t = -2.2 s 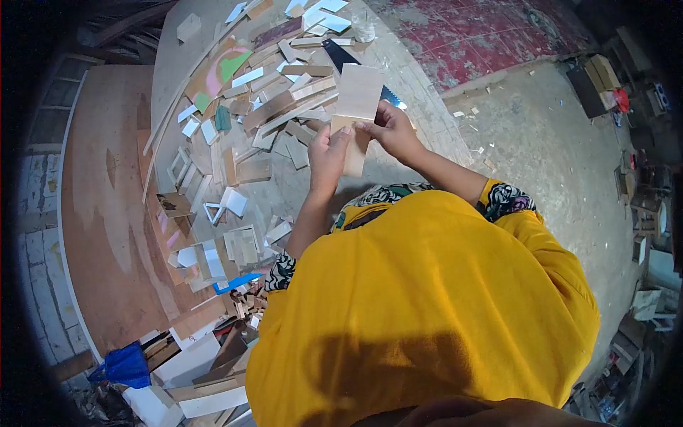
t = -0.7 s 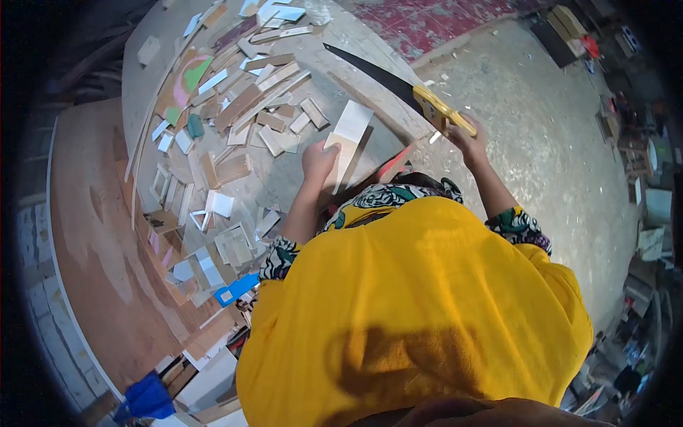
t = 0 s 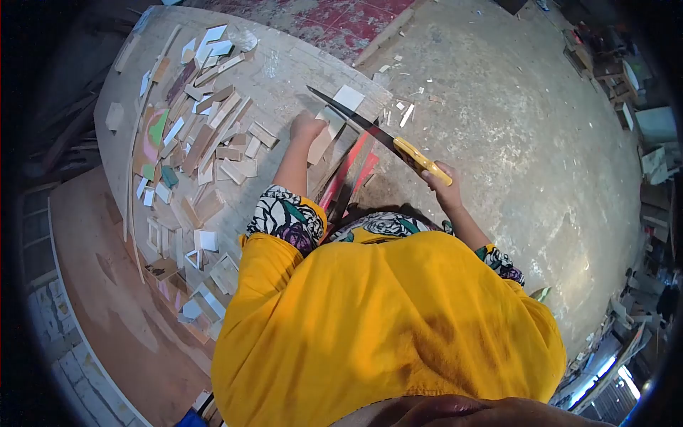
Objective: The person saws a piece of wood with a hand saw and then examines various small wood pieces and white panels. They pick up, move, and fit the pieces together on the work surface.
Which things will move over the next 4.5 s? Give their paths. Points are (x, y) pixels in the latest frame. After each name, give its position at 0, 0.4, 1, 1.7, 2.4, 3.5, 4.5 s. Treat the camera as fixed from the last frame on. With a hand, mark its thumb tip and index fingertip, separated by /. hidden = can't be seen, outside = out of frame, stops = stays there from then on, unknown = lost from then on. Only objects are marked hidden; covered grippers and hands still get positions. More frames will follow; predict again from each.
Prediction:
hand saw with yellow handle: (382, 137) (382, 139) (381, 143) (378, 143) (383, 137) (372, 130) (353, 122)
long white rectangular panel: (344, 104) (341, 110) (331, 125) stops
left hand: (325, 124)/(312, 119) (327, 126)/(312, 112) (330, 127)/(322, 122) stops
right hand: (423, 173)/(427, 179) (417, 180)/(426, 184) (417, 177)/(426, 177) (417, 186)/(426, 183) (426, 171)/(437, 174) (415, 162)/(424, 163) (393, 154)/(399, 155)

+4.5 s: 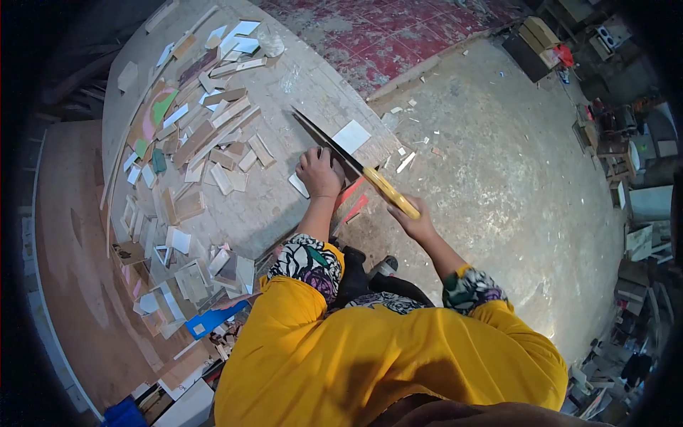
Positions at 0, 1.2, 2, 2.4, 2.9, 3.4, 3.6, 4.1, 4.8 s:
hand saw with yellow handle: (357, 165) (372, 168) (357, 183) (356, 183) (358, 178) (358, 189) (364, 197) (372, 201) (352, 178)
long white rectangular panel: (332, 156) (333, 155) (312, 173) (312, 174) (313, 172) (317, 186) stops
left hand: (334, 163)/(328, 151) (335, 161)/(326, 144) (335, 161)/(325, 152) (338, 166)/(326, 150) (338, 166)/(330, 150) (344, 179)/(338, 164) stops
right hand: (389, 208)/(394, 209) (399, 218)/(404, 219) (383, 241)/(390, 238) (382, 241)/(390, 239) (382, 224)/(388, 224) (381, 242)/(388, 243) (386, 250)/(392, 252) (393, 251)/(400, 254) (377, 230)/(380, 228)

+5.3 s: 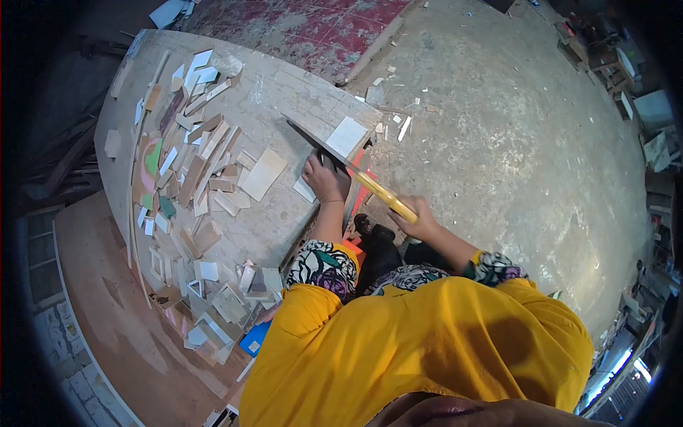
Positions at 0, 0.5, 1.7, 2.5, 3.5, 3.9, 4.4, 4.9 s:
hand saw with yellow handle: (348, 168) (363, 177) (363, 175) (373, 179) (386, 191) (382, 195) (382, 196) (381, 186)
right hand: (390, 212)/(395, 213) (402, 222)/(408, 223) (404, 221)/(410, 217) (412, 223)/(422, 224) (425, 237)/(433, 239) (426, 244)/(427, 240) (422, 243)/(426, 243) (421, 230)/(423, 229)

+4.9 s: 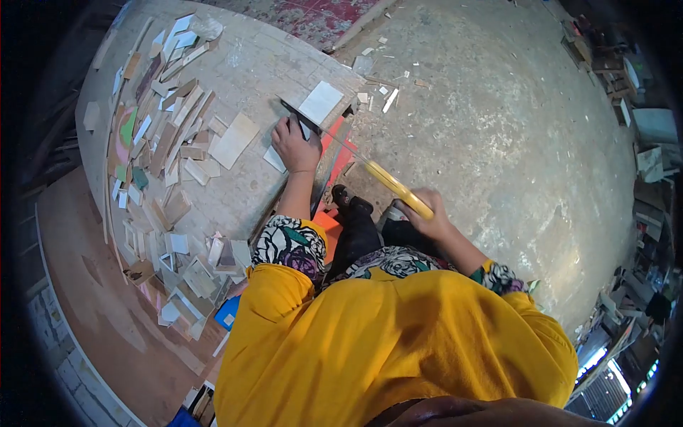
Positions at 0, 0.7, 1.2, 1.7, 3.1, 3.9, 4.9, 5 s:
hand saw with yellow handle: (357, 156) (318, 133) (327, 137) (343, 147) (345, 149) (318, 128) (327, 133) (349, 151)
right hand: (398, 207)/(401, 206) (360, 182)/(362, 176) (367, 189)/(369, 182) (383, 201)/(390, 200) (383, 196)/(391, 199) (355, 173)/(365, 176) (368, 182)/(375, 182) (381, 196)/(388, 195)

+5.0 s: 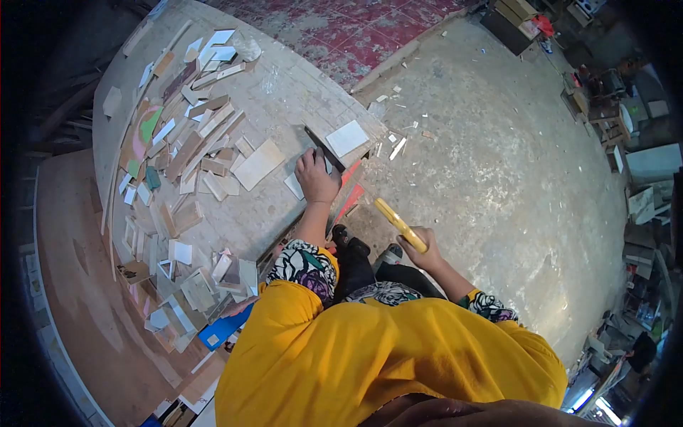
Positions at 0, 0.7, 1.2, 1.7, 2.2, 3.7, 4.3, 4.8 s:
hand saw with yellow handle: (367, 191) (380, 168) (277, 91) (249, 72) (189, 97) stops
long white rectangular panel: (305, 177) (316, 169) (315, 168) (322, 173) (292, 151) (242, 212) (239, 197) (225, 183)
small white square panel: hidden (346, 140) (346, 140) (346, 140) hidden (293, 162) (219, 177) (199, 163)
left hand: (332, 167)/(320, 151) (326, 187)/(304, 161) (327, 193)/(311, 162) (326, 189)/(305, 161) (303, 167)/(279, 142) (230, 204)/(232, 193) (203, 195)/(217, 177) (185, 171)/(201, 150)
right hand: (392, 235)/(397, 235) (425, 198)/(429, 198) (353, 135)/(355, 123) (317, 128)/(300, 117) (292, 139)/(288, 139) (302, 166)/(300, 153) (223, 180)/(220, 173) (228, 160)/(179, 146)

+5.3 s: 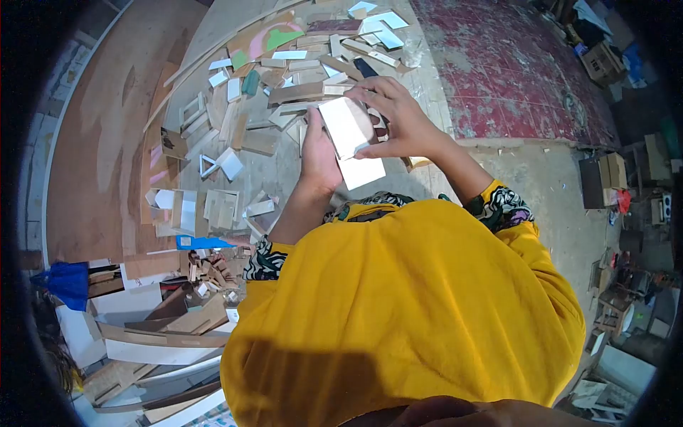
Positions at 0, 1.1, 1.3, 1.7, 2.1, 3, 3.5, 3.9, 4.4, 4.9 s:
long white rectangular panel: (355, 160) (344, 152) (340, 148) (344, 138) (346, 131) (324, 166) (299, 155) (317, 122) (302, 101) (288, 125)
small white square panel: (347, 126) (328, 118) (325, 120) (340, 123) (342, 119) (362, 129) (365, 121) (314, 112) (341, 67) (313, 70)
left hand: (305, 107)/(357, 96) (290, 111)/(336, 96) (289, 113)/(329, 103) (308, 109)/(338, 109) (321, 115)/(339, 115) (301, 147)/(314, 140) (284, 135)/(292, 133) (303, 99)/(309, 97) (271, 91)/(294, 79) (261, 113)/(276, 106)
right hand: (362, 153)/(353, 95) (351, 152)/(347, 124) (347, 153)/(348, 127) (354, 136)/(354, 128) (361, 122)/(359, 115) (378, 137)/(371, 130) (382, 124)/(377, 122) (334, 107)/(333, 112) (356, 65)/(356, 67) (315, 101)/(309, 84)

